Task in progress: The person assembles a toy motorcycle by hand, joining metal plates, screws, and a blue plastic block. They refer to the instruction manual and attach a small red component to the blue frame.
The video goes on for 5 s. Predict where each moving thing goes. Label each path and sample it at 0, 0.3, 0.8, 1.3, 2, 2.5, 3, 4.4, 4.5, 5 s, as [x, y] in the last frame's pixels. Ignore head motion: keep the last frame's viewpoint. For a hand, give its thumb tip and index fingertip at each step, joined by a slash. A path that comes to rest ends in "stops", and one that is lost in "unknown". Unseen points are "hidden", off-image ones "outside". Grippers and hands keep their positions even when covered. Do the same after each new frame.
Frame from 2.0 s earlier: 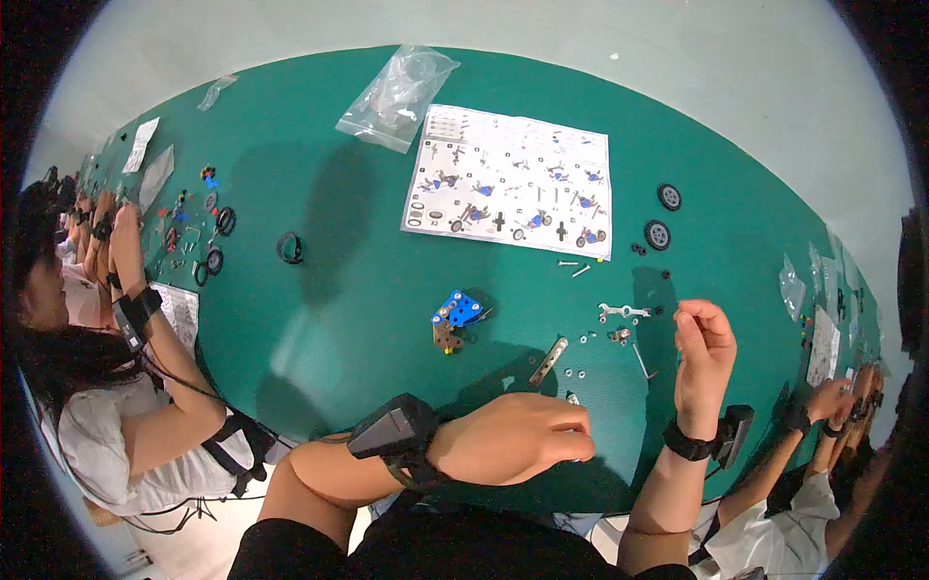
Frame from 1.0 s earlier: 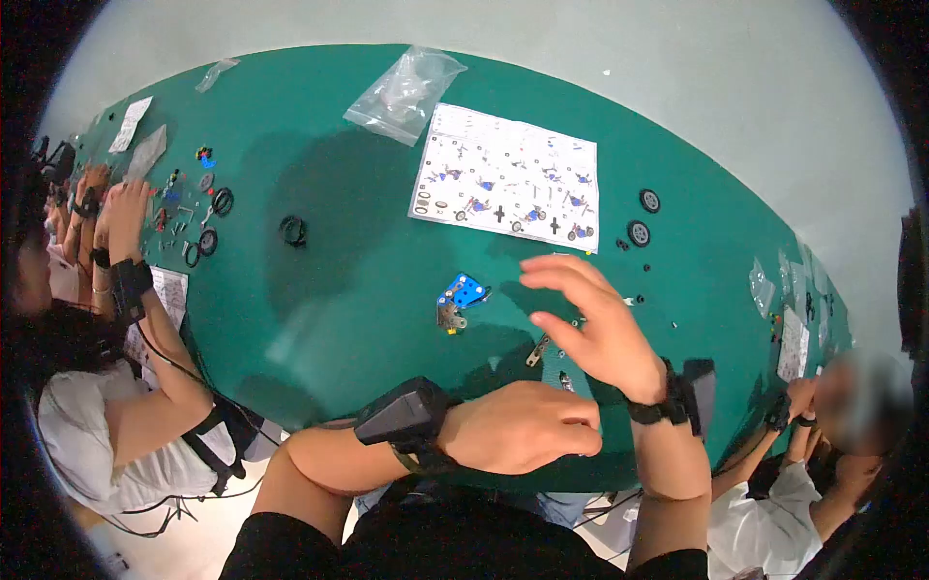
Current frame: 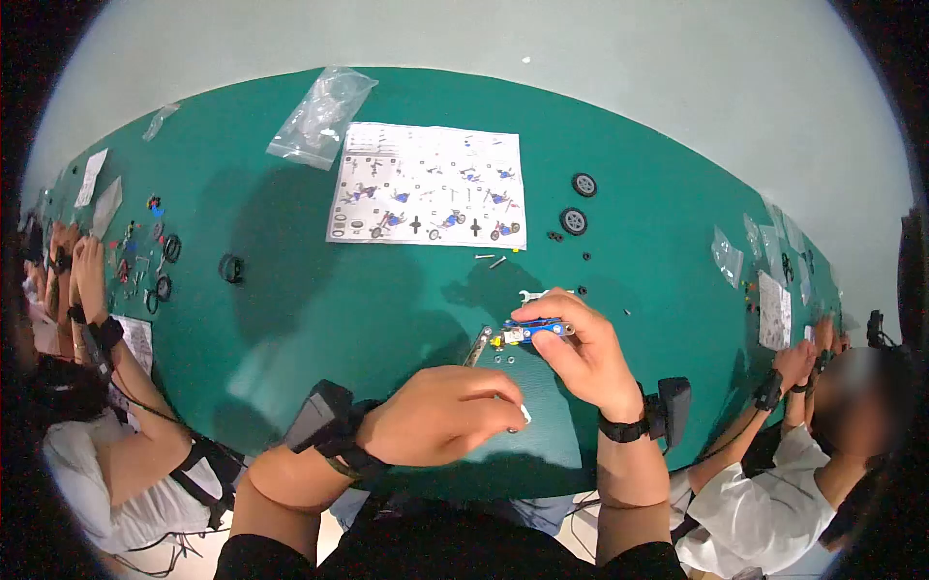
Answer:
blue and metal toy motorcycle frame: [531, 331] [541, 329] [531, 327] [531, 332] [529, 335] [514, 357] [517, 364] [524, 383] stops
small metal bracket with screw: hidden [501, 386] [488, 356] [489, 363] [483, 360] [466, 334] [477, 343] [493, 366] [495, 371] [497, 381]
left hand: [500, 429]/[513, 424] [496, 388]/[503, 381] [489, 361]/[489, 348] [492, 367]/[491, 358] [485, 367]/[480, 351] [457, 336]/[465, 320] [465, 347]/[472, 332] [487, 372]/[499, 354] [486, 375]/[496, 352] [488, 383]/[493, 369]
right hand: [531, 339]/[522, 316] [545, 336]/[536, 313] [529, 343]/[529, 319] [530, 351]/[528, 319] [532, 354]/[526, 320] [522, 372]/[514, 334] [522, 372]/[507, 335] [524, 354]/[503, 360] [524, 358]/[503, 365] [523, 392]/[509, 369]

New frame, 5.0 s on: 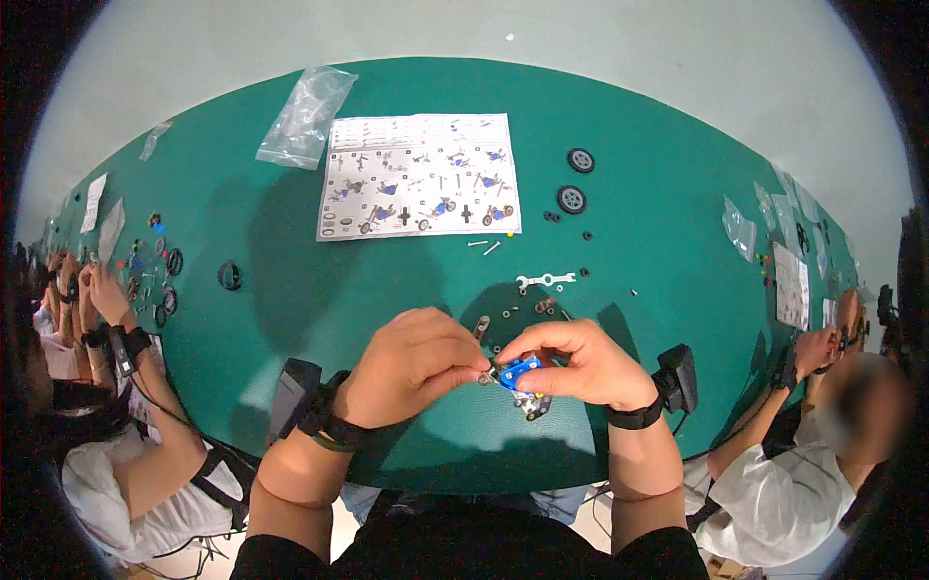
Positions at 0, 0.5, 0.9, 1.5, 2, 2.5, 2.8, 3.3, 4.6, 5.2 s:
blue and metal toy motorcycle frame: [523, 380] [528, 384] [523, 365] [506, 340] [506, 336] [502, 338] [503, 338] [497, 341] [423, 260] [447, 273]
small metal bracket with screw: [486, 376] [491, 382] [483, 373] [472, 352] [471, 343] [471, 343] [470, 342] [464, 350] [411, 289] [435, 301]
left hand: [478, 378]/[481, 364] [477, 389]/[485, 373] [481, 381]/[478, 367] [464, 358]/[465, 343] [457, 349]/[463, 337] [460, 350]/[467, 328] [462, 355]/[466, 334] [457, 358]/[458, 342] [402, 295]/[397, 279] [423, 305]/[425, 288]
right hand: [515, 386]/[500, 362] [520, 382]/[504, 368] [533, 324]/[497, 341] [519, 338]/[496, 311] [517, 352]/[505, 300] [511, 361]/[505, 305] [512, 361]/[511, 306] [509, 365]/[500, 309] [461, 347]/[461, 341] [465, 347]/[461, 336]

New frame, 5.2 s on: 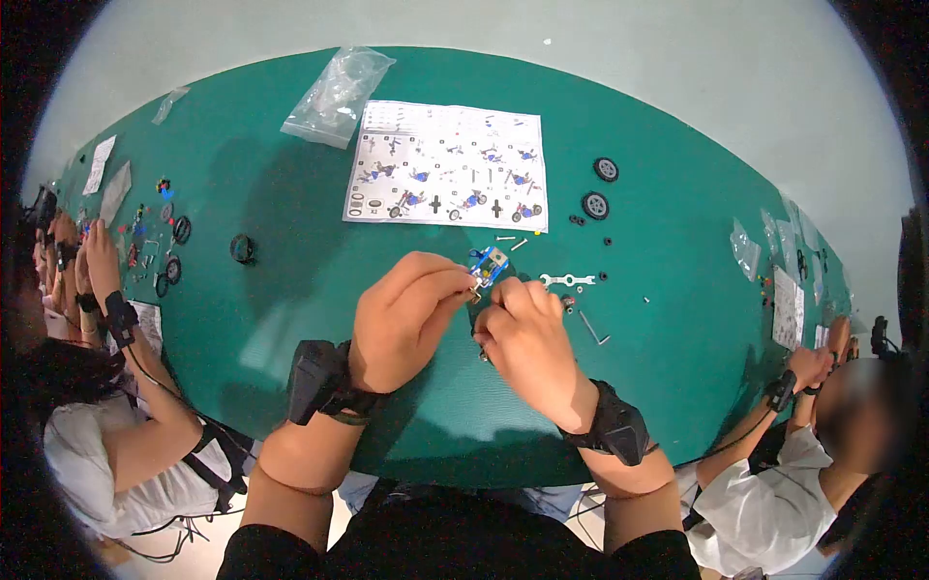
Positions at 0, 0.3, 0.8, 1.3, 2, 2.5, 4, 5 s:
blue and metal toy motorcycle frame: [489, 265] [496, 272] [510, 292] [511, 294] [511, 292] [505, 289] [469, 271] [478, 278]
small metal bracket with screw: [475, 291] [482, 296] [501, 319] [504, 322] [501, 319] [498, 320] [469, 299] [477, 305]
left hand: [461, 295]/[468, 278] [467, 298]/[475, 282] [489, 325]/[495, 307] [492, 327]/[497, 310] [491, 326]/[494, 306] [489, 326]/[490, 304] [463, 304]/[454, 289] [471, 309]/[465, 294]
right hand: [489, 340]/[487, 328] [490, 341]/[494, 332] [511, 321]/[524, 308] [513, 324]/[521, 312] [511, 323]/[516, 311] [503, 338]/[509, 318] [488, 379]/[488, 376] [491, 383]/[489, 374]

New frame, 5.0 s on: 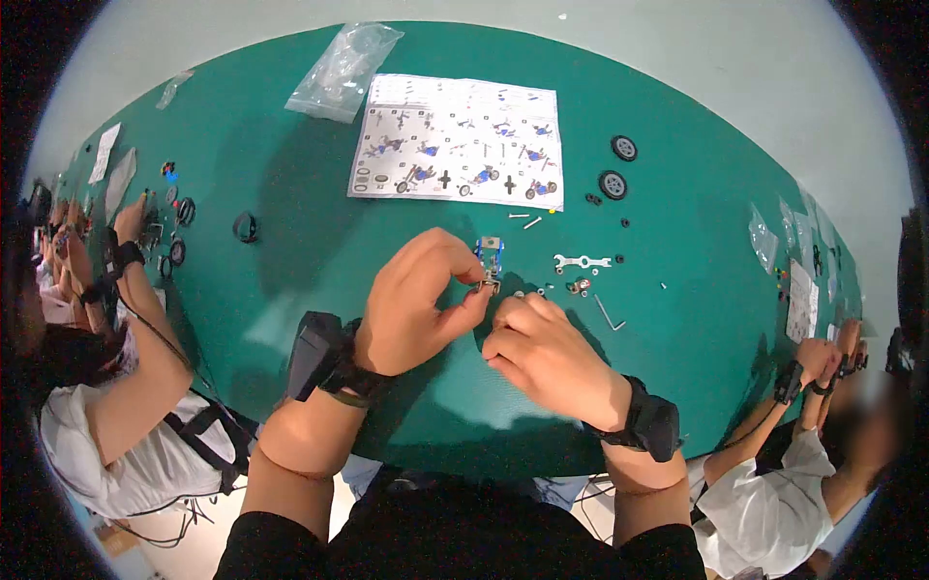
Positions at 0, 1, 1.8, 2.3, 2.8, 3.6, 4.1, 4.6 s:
blue and metal toy motorcycle frame: [489, 257] [494, 260] [507, 274] [504, 280] [503, 279] [503, 272] stops
small metal bracket with screw: [488, 286] [486, 290] [507, 306] [510, 312] [506, 316] [507, 308] stops
small metal nut: hidden hidden [520, 293] [511, 301] [509, 305] [513, 304] [512, 303] [506, 307]
left hand: [481, 290]/[475, 273] [486, 295]/[478, 277] [501, 318]/[496, 298] [499, 329]/[502, 303] [497, 327]/[503, 302] [496, 317]/[501, 291] [495, 311]/[499, 288] [490, 312]/[492, 293]
right hand: [501, 369]/[499, 359] [493, 380]/[495, 369] [531, 297]/[533, 282] [517, 307]/[519, 300] [514, 314]/[515, 303] [510, 323]/[513, 294] [511, 323]/[512, 292] [506, 328]/[504, 294]

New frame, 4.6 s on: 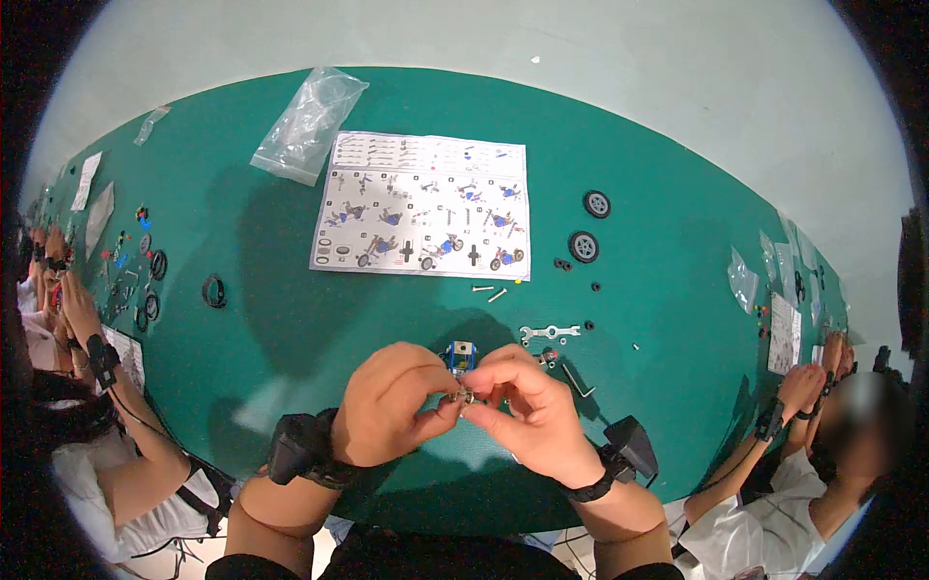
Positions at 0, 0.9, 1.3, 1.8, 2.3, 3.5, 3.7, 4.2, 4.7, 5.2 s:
right hand: [468, 414]/[465, 384] [468, 410]/[472, 390] stops

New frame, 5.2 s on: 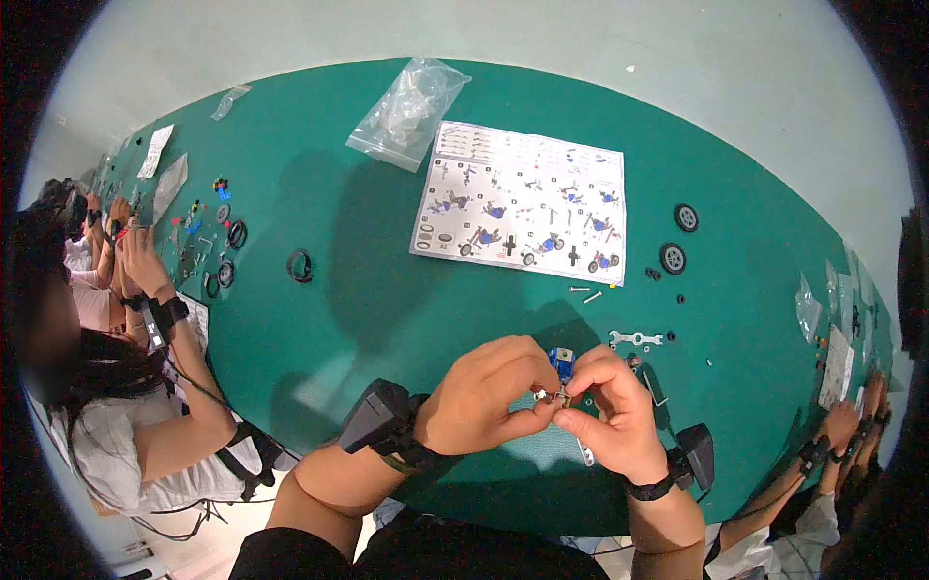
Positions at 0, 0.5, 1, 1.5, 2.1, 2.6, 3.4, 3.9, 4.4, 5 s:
small metal bracket with screw: [550, 396] [555, 392] [559, 394] [559, 389] [550, 376] [552, 381] [562, 396] [557, 395] [560, 404] [560, 396]
small red and metal component: [634, 360] [634, 360] [634, 360] [634, 360] [634, 360] [623, 361] [587, 395] [575, 397] [577, 420] [593, 384]
left hand: [551, 405]/[548, 389] [550, 400]/[545, 388] [551, 401]/[549, 386] [546, 391]/[547, 377] [544, 384]/[537, 372] [548, 387]/[544, 375] [556, 401]/[556, 390] [552, 399]/[555, 385] [550, 404]/[554, 394] [556, 399]/[556, 388]
right hand: [552, 418]/[573, 391] [557, 411]/[573, 388] [560, 411]/[575, 389] [559, 405]/[570, 383] [650, 364]/[657, 351] [623, 371]/[632, 356] [578, 406]/[595, 390] [568, 406]/[577, 385] [566, 421]/[581, 413] [578, 395]/[584, 364]

